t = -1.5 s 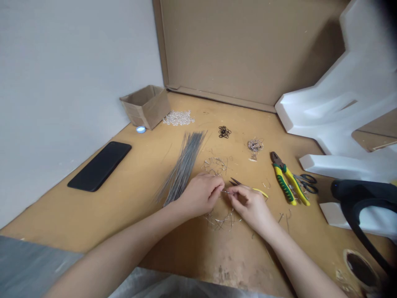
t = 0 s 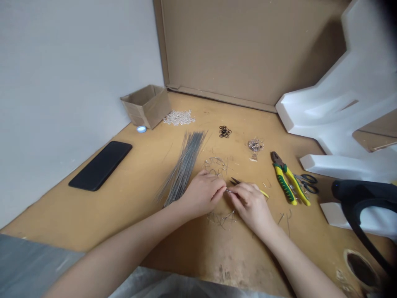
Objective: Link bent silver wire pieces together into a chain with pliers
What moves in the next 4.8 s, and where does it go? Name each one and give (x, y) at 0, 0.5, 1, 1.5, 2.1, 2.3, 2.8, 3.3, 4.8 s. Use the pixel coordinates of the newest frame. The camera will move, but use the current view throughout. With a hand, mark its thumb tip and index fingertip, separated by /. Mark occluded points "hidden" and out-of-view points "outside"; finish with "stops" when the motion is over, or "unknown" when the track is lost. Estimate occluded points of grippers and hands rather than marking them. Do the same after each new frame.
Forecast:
linked silver wire chain: (223, 209) (222, 211) (223, 211) (224, 206) (226, 198) (225, 198) (224, 197) (221, 195) (220, 202)
left hand: (224, 188)/(222, 193) (225, 191)/(224, 193) (225, 192)/(223, 196) (225, 190)/(225, 190) (224, 191)/(218, 181) (221, 184)/(217, 186) stops
right hand: (231, 192)/(226, 192) (231, 193)/(226, 195) (231, 194)/(227, 195) (231, 191)/(229, 185) (245, 179)/(243, 179) (242, 183)/(240, 185) (246, 185)/(235, 180) (236, 200)/(230, 178) (231, 200)/(225, 191)

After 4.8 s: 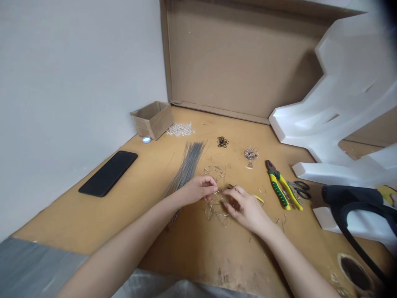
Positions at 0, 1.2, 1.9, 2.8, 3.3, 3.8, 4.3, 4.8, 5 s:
left hand: (219, 189)/(216, 191) (220, 208)/(220, 189) (222, 200)/(220, 196) (207, 204)/(219, 189) (212, 203)/(217, 200) (213, 196)/(216, 195) (217, 205)/(225, 192) (221, 212)/(228, 194) (220, 210)/(227, 193)
right hand: (228, 204)/(222, 196) (233, 195)/(230, 192) (236, 212)/(224, 190) (230, 209)/(225, 185) (228, 207)/(222, 192) (231, 201)/(225, 190) (231, 197)/(226, 194) (229, 203)/(224, 196) (230, 203)/(224, 194)

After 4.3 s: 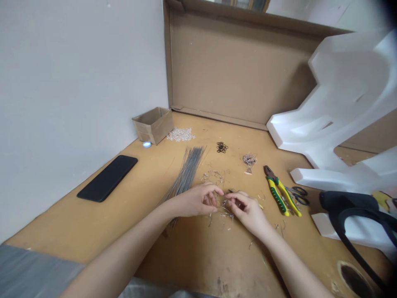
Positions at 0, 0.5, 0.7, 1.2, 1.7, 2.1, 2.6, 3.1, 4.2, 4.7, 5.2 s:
linked silver wire chain: (221, 207) (222, 208) (221, 206) (221, 205) (221, 202) (221, 185) (224, 184) (226, 188) (230, 195) stops
left hand: (216, 210)/(224, 197) (220, 217)/(227, 200) (219, 215)/(226, 199) (216, 212)/(228, 190) (218, 208)/(223, 195) (219, 189)/(216, 180) (220, 187)/(215, 180) (225, 194)/(220, 186) (225, 201)/(223, 195) (223, 202)/(224, 199) (222, 201)/(222, 195)
right hand: (230, 203)/(224, 199) (228, 208)/(223, 202) (229, 209)/(223, 199) (228, 208)/(226, 195) (233, 208)/(228, 196) (252, 198)/(251, 191) (226, 207)/(226, 204) (236, 203)/(231, 200) (240, 195)/(235, 203) (240, 198)/(236, 194) (240, 200)/(236, 185)

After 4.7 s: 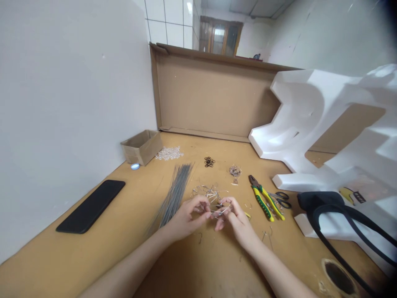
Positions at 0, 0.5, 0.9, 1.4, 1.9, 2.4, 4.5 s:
linked silver wire chain: (218, 207) (217, 206) (219, 209) (219, 212) (219, 212) (218, 214) (218, 235)
left hand: (209, 214)/(209, 211) (208, 213)/(208, 208) (208, 217)/(210, 212) (206, 225)/(210, 214) (206, 225)/(212, 215) (206, 229)/(213, 219) (210, 248)/(220, 234)
right hand: (224, 208)/(221, 205) (224, 209)/(220, 196) (225, 212)/(221, 200) (228, 220)/(222, 204) (227, 220)/(221, 206) (228, 223)/(223, 202) (229, 250)/(217, 237)

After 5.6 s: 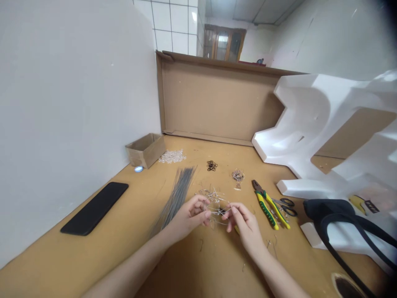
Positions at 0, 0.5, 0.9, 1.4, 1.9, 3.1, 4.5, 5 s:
linked silver wire chain: (218, 209) (210, 219) (209, 223) (206, 219) (207, 222) (206, 227) (205, 229) (205, 230)
left hand: (211, 212)/(209, 205) (211, 226)/(213, 211) (206, 234)/(212, 208) (205, 220)/(207, 209) (199, 216)/(203, 214) (204, 216)/(204, 220) (204, 215)/(205, 216) (206, 218)/(206, 217)
right hand: (233, 207)/(226, 209) (219, 224)/(215, 216) (220, 225)/(218, 225) (218, 221)/(222, 217) (224, 209)/(225, 209) (223, 216)/(217, 211) (219, 230)/(212, 229) (219, 228)/(211, 226)

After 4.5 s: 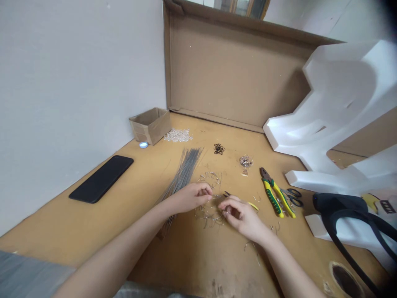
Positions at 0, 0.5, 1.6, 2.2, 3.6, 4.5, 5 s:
linked silver wire chain: (212, 210) (211, 211) (219, 215) (216, 216) (228, 194) stops
left hand: (212, 197)/(212, 198) (213, 200)/(213, 200) (216, 215)/(216, 222) (210, 233)/(200, 241) (227, 206)/(224, 202) (227, 211)/(224, 199) (219, 193)/(220, 185)
right hand: (226, 213)/(219, 211) (226, 211)/(218, 209) (224, 212)/(219, 203) (223, 212)/(218, 202) (239, 193)/(238, 184) (234, 200)/(233, 192) (234, 201)/(233, 191)

